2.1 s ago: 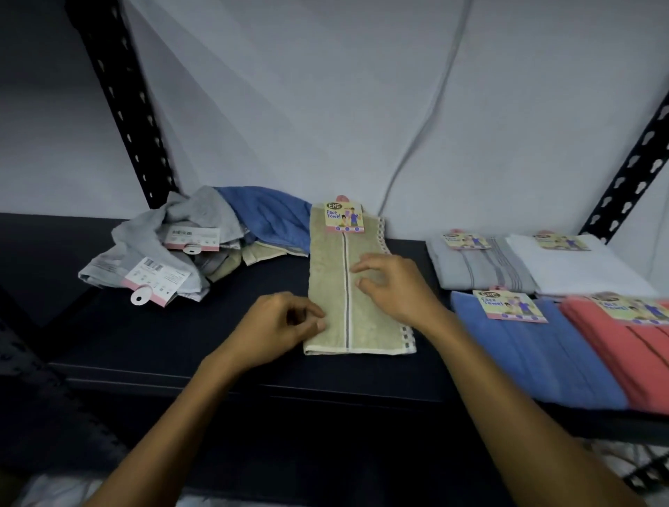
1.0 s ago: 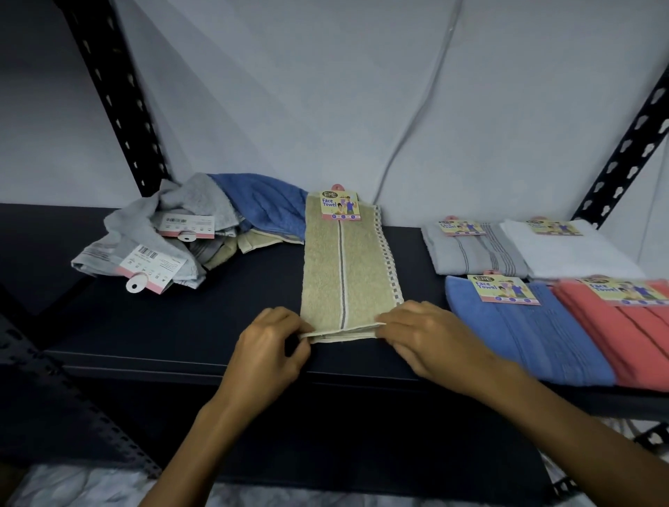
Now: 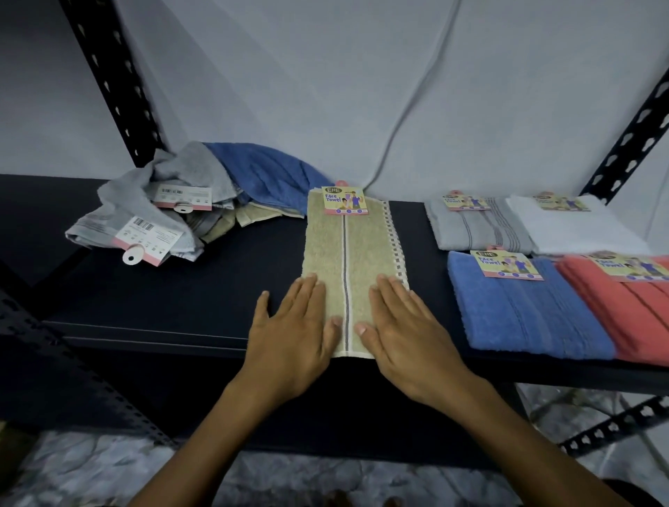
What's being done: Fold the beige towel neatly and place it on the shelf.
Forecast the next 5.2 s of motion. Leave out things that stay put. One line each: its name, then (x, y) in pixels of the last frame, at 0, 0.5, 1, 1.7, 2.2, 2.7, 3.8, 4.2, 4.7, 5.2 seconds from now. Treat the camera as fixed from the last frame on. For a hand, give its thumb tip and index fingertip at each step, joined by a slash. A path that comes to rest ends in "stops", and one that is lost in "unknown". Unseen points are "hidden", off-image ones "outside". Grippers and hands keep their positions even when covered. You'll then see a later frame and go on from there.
beige striped face towel: (352, 268) (354, 269) (353, 273) (357, 303) (355, 299) (356, 294) (357, 287) (352, 280) (356, 272) (354, 271)
left hand: (333, 316)/(320, 275) (339, 272)/(331, 260) (344, 288)/(328, 255) (338, 240)/(315, 227) (336, 226)/(327, 218) (328, 210)/(324, 211) (324, 205)/(320, 206) (319, 198)/(321, 196) (317, 196)/(323, 198) (337, 233)/(323, 213)
right hand: (362, 324)/(372, 279) (373, 269)/(377, 262) (360, 285)/(384, 254) (385, 269)/(394, 247) (380, 230)/(374, 225) (380, 217)/(380, 208) (381, 210)/(380, 201) (381, 198)/(384, 207) (389, 189)/(395, 203) (361, 224)/(371, 218)

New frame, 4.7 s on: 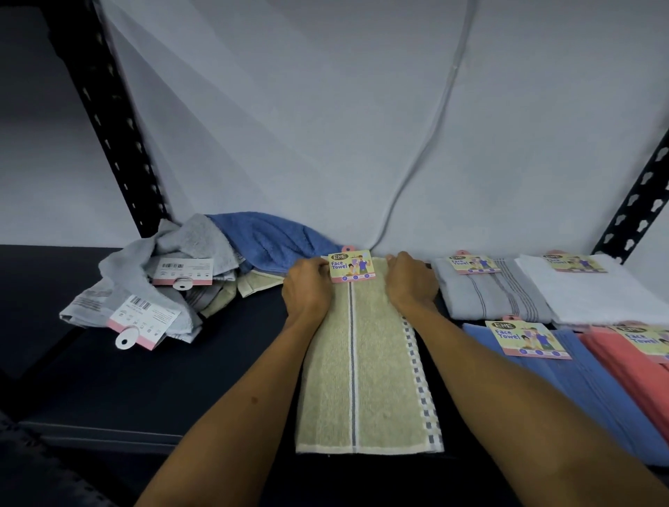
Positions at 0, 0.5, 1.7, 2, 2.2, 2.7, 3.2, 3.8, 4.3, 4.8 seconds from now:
beige striped face towel: (363, 343) (361, 344) (361, 351) (361, 351) (359, 352) (363, 439) (368, 469) (372, 472) (373, 470) (374, 416)
left hand: (320, 263)/(326, 264) (341, 303)/(327, 280) (327, 346)/(328, 328) (342, 411)/(330, 353) (333, 413)/(319, 362) outside/(320, 483) (321, 492)/(325, 459) (320, 491)/(328, 457) (315, 470)/(323, 452) (315, 385)/(307, 355)
right hand: (394, 254)/(400, 266) (367, 293)/(377, 284) (395, 348)/(387, 333) (373, 408)/(381, 353) (384, 403)/(408, 360) outside/(423, 467) (422, 482)/(413, 473) (424, 490)/(418, 447) (438, 467)/(425, 450) (446, 402)/(448, 334)

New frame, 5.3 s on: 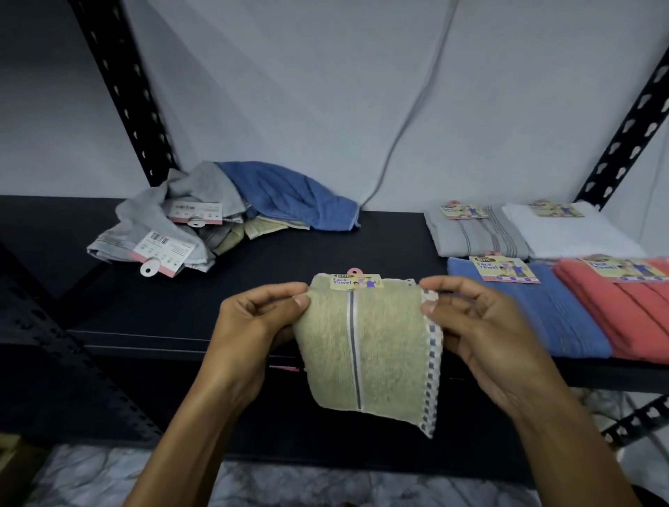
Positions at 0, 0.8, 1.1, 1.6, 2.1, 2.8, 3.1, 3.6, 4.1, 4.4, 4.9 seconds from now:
beige striped face towel: (371, 340) (370, 283) (364, 261) (343, 197) (360, 276) (348, 279) (344, 279) (343, 280) (346, 281) (345, 280) (340, 301)
left hand: (308, 300)/(308, 289) (316, 227)/(318, 224) (331, 183)/(329, 189) (343, 228)/(348, 218) (324, 302)/(340, 274) (307, 309)/(309, 303) (298, 318)/(307, 310) (298, 328)/(298, 320) (315, 310)/(314, 294) (331, 309)/(329, 300) (318, 265)/(317, 267)
right hand: (422, 309)/(418, 289) (427, 237)/(424, 222) (405, 228)/(398, 210) (400, 220)/(393, 209) (387, 283)/(389, 281) (392, 324)/(386, 319) (405, 329)/(377, 311) (416, 340)/(388, 321) (388, 253)/(366, 247) (387, 267)/(354, 258) (394, 287)/(392, 276)

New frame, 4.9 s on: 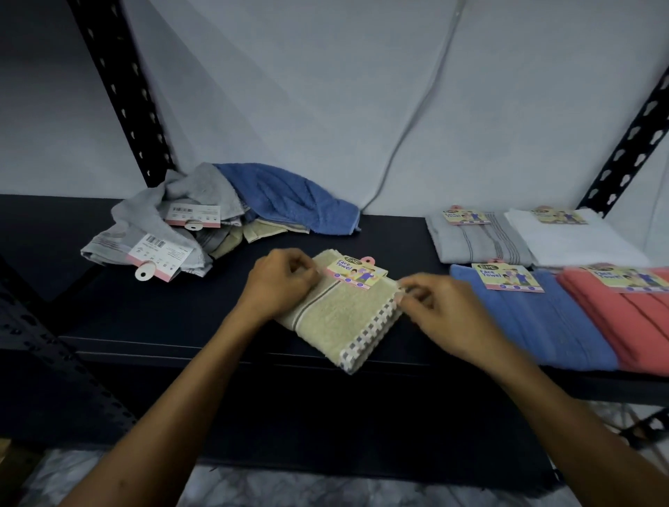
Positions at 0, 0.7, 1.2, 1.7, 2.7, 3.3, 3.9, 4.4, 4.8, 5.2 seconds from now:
beige striped face towel: (340, 308) (344, 293) (346, 300) (346, 294) (331, 289) (328, 291) (331, 294) (325, 297) (325, 297) (335, 292)
left hand: (318, 272)/(317, 274) (328, 227)/(332, 244) (337, 241)/(324, 258) (344, 239)/(330, 243) (305, 335)/(303, 313) (292, 339)/(287, 326) (329, 274)/(314, 273) (325, 298)/(294, 263) (323, 293)/(293, 261) (298, 277)/(294, 276)
right hand: (396, 296)/(394, 284) (388, 272)/(396, 251) (399, 285)/(399, 273) (393, 278)/(402, 262) (372, 308)/(350, 302) (401, 319)/(365, 312) (347, 273)/(345, 262) (340, 290)/(340, 258) (342, 290)/(340, 257) (374, 261)/(383, 237)

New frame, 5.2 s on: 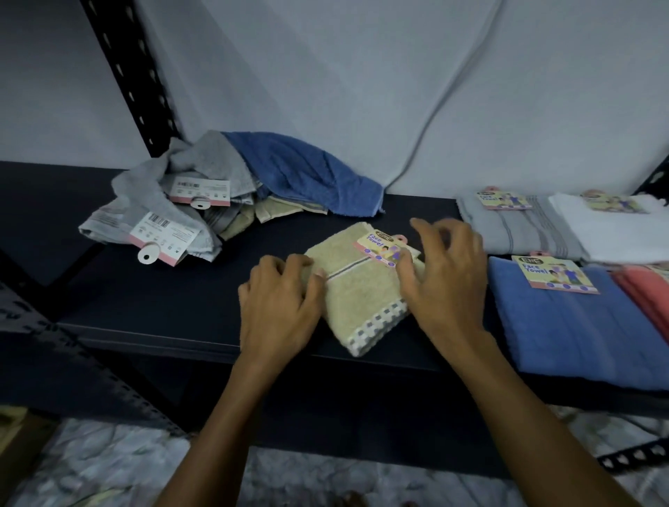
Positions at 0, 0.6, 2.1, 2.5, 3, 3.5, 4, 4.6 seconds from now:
beige striped face towel: (359, 285) (387, 333) (403, 412) (409, 413) (433, 346) (450, 203) (431, 206) (425, 210)
left hand: (317, 267)/(312, 264) (351, 371)/(345, 370) (343, 394)/(354, 361) (344, 379)/(358, 352) (377, 329)/(377, 263) (410, 205)/(398, 155) (399, 207)/(387, 177) (361, 199)/(357, 178)
right hand: (404, 252)/(416, 224) (444, 368)/(442, 329) (451, 397)/(447, 362) (454, 396)/(449, 357) (476, 322)/(468, 261) (484, 198)/(473, 155) (451, 200)/(446, 181) (385, 209)/(394, 184)

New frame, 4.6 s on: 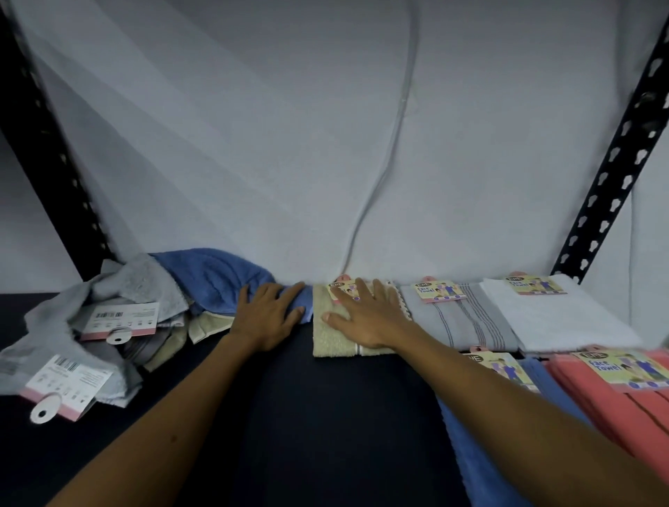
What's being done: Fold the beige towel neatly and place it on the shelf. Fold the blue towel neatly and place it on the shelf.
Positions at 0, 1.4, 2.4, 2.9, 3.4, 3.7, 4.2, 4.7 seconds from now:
blue face towel: (221, 279) (206, 290) (201, 261) (184, 325) (220, 304) (280, 287) (273, 304) (285, 415)
crumpled gray towels with tags: (84, 329) (23, 351) (4, 375) stops
left hand: (300, 307)/(299, 282) (105, 375)/(107, 342) (97, 273)/(120, 272) (132, 188)/(42, 109) (204, 186)/(201, 166) (249, 333)/(256, 301) (135, 307)/(140, 287) (168, 398)/(174, 391)
right hand: (326, 315)/(334, 285) (180, 294)/(189, 258) (204, 194)/(197, 163) (289, 212)/(290, 173) (264, 127)/(236, 120) (324, 145)/(299, 135) (395, 251)/(378, 249) (408, 354)/(387, 357)

